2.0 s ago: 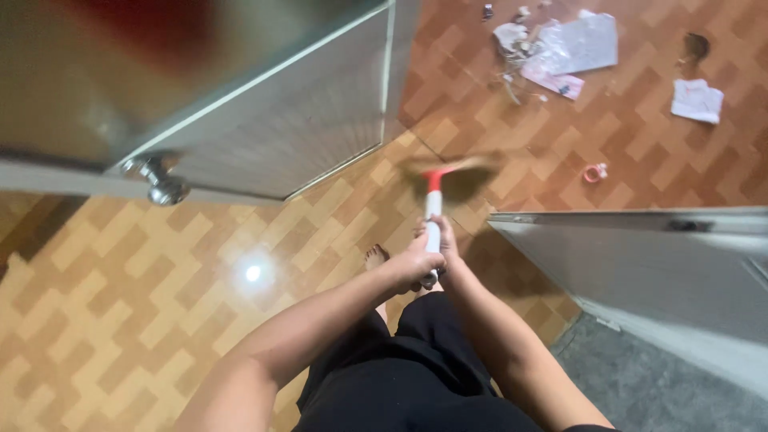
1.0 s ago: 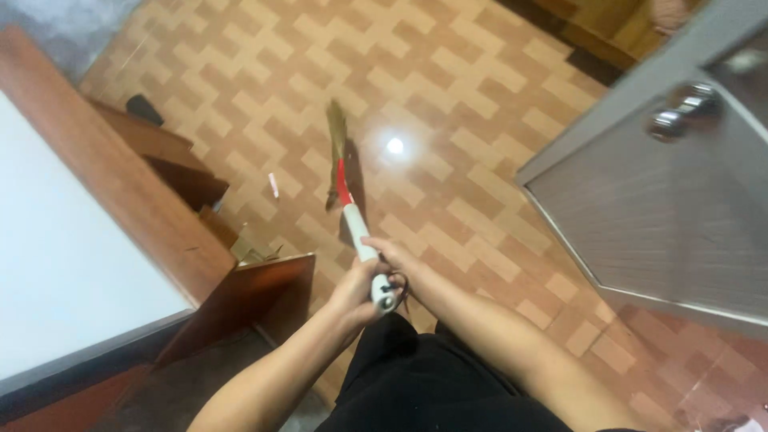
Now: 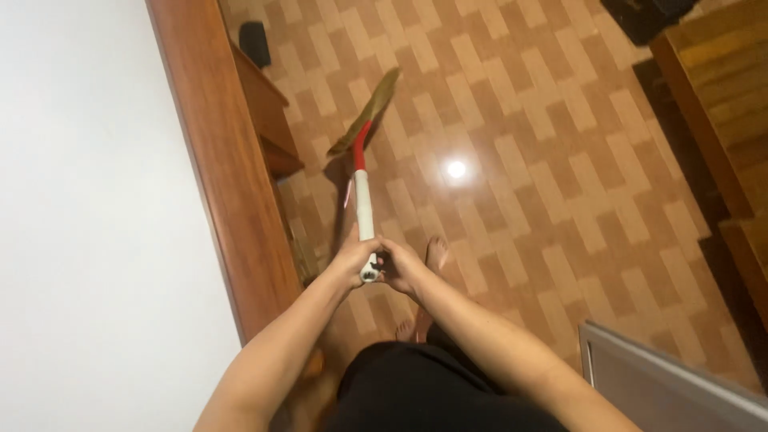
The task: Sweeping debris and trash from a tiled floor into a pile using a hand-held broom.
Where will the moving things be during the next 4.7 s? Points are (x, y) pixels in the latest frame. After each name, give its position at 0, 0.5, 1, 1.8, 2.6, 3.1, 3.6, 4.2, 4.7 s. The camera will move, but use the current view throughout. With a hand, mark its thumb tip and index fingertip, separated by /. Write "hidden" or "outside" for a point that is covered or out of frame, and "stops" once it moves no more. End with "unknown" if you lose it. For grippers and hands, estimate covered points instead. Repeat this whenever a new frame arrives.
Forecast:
straw broom with red and white handle: (360, 168) (403, 122) (288, 29) outside outside outside outside outside outside
left hand: (380, 246)/(373, 225) (387, 195)/(382, 172) (331, 79)/(330, 83) outside outside outside outside outside outside
right hand: (380, 237)/(374, 247) (386, 179)/(379, 193) (350, 72)/(342, 86) outside outside outside outside outside outside

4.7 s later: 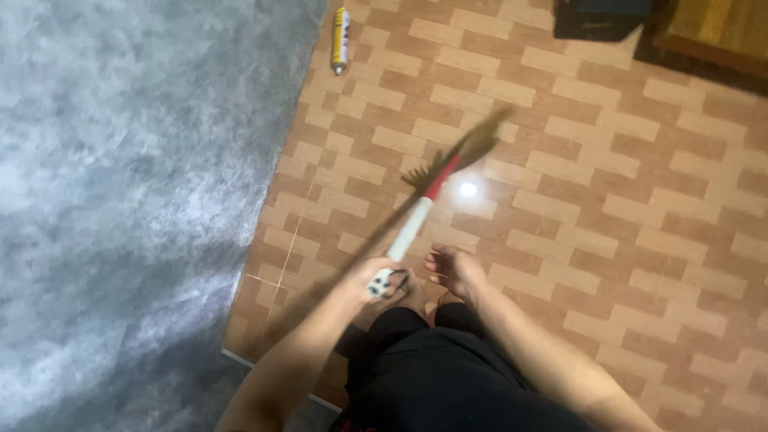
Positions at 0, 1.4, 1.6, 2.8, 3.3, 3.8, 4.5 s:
straw broom with red and white handle: (431, 194) (485, 32) outside (639, 82) (737, 229) (714, 220) outside
left hand: (399, 266)/(399, 247) (455, 94)/(451, 91) (469, 21)/(465, 22) (604, 153)/(603, 157) (688, 266)/(682, 264) (676, 289)/(675, 287) outside
right hand: (444, 247)/(434, 247) (538, 165)/(527, 163) (569, 121)/(553, 119) (608, 127)/(588, 128) (667, 236)/(653, 237) (701, 238)/(683, 237) outside

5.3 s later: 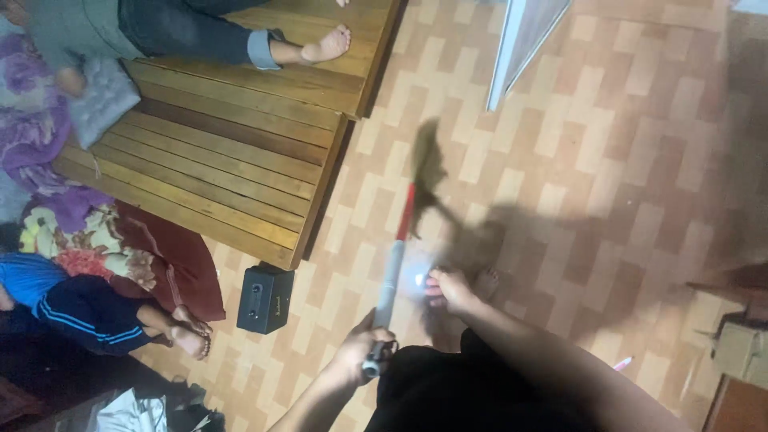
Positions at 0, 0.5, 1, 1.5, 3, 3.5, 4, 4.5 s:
straw broom with red and white handle: (402, 234) (433, 178) (427, 78) (442, 78) (554, 214) (595, 188) (595, 74) (688, 82)
left hand: (392, 335)/(387, 307) (452, 246)/(447, 246) (417, 152)/(414, 143) (422, 156)/(414, 131) (511, 191)/(504, 195) (492, 194)/(504, 192) (541, 82)/(535, 86) (569, 99)/(577, 109)
right hand: (433, 272)/(429, 275) (501, 236)/(497, 237) (501, 214)/(497, 217) (493, 185)/(490, 187) (528, 256)/(526, 249) (536, 266)/(527, 266) (584, 189)/(576, 193) (581, 168)/(572, 169)

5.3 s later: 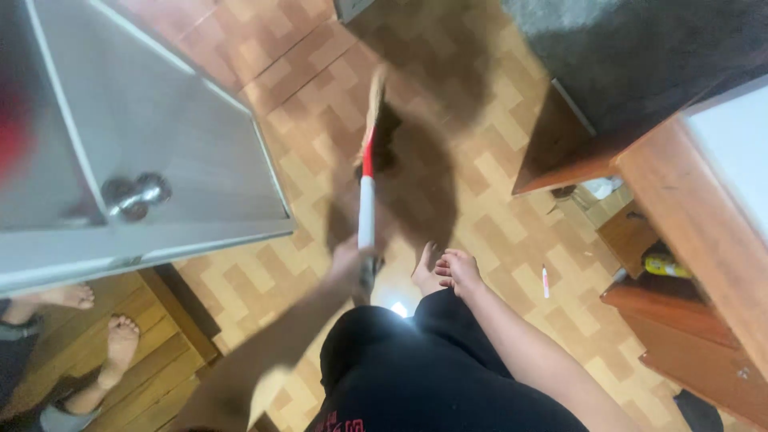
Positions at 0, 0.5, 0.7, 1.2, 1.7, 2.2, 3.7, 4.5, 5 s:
straw broom with red and white handle: (367, 172) (494, 159) (424, 122) (409, 5) (328, 4) outside (254, 13) outside (270, 22)
left hand: (376, 250)/(375, 245) (451, 201)/(453, 206) (391, 164)/(397, 171) (397, 72)/(400, 78) (316, 40)/(329, 44) outside outside outside outside
right hand: (446, 255)/(443, 252) (497, 201)/(493, 197) (498, 190)/(493, 189) (460, 81)/(455, 84) (440, 51)/(436, 61) outside/(345, 6) outside outside (286, 7)/(304, 17)

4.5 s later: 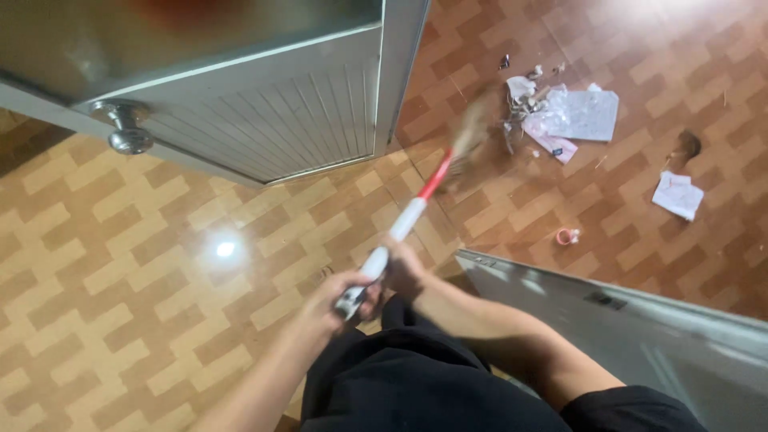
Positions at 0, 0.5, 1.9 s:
straw broom with red and white handle: (426, 193) (319, 255) outside
left hand: (370, 278)/(376, 282) (383, 268)/(375, 268) outside
right hand: (381, 237)/(375, 247) (345, 266)/(341, 279) outside

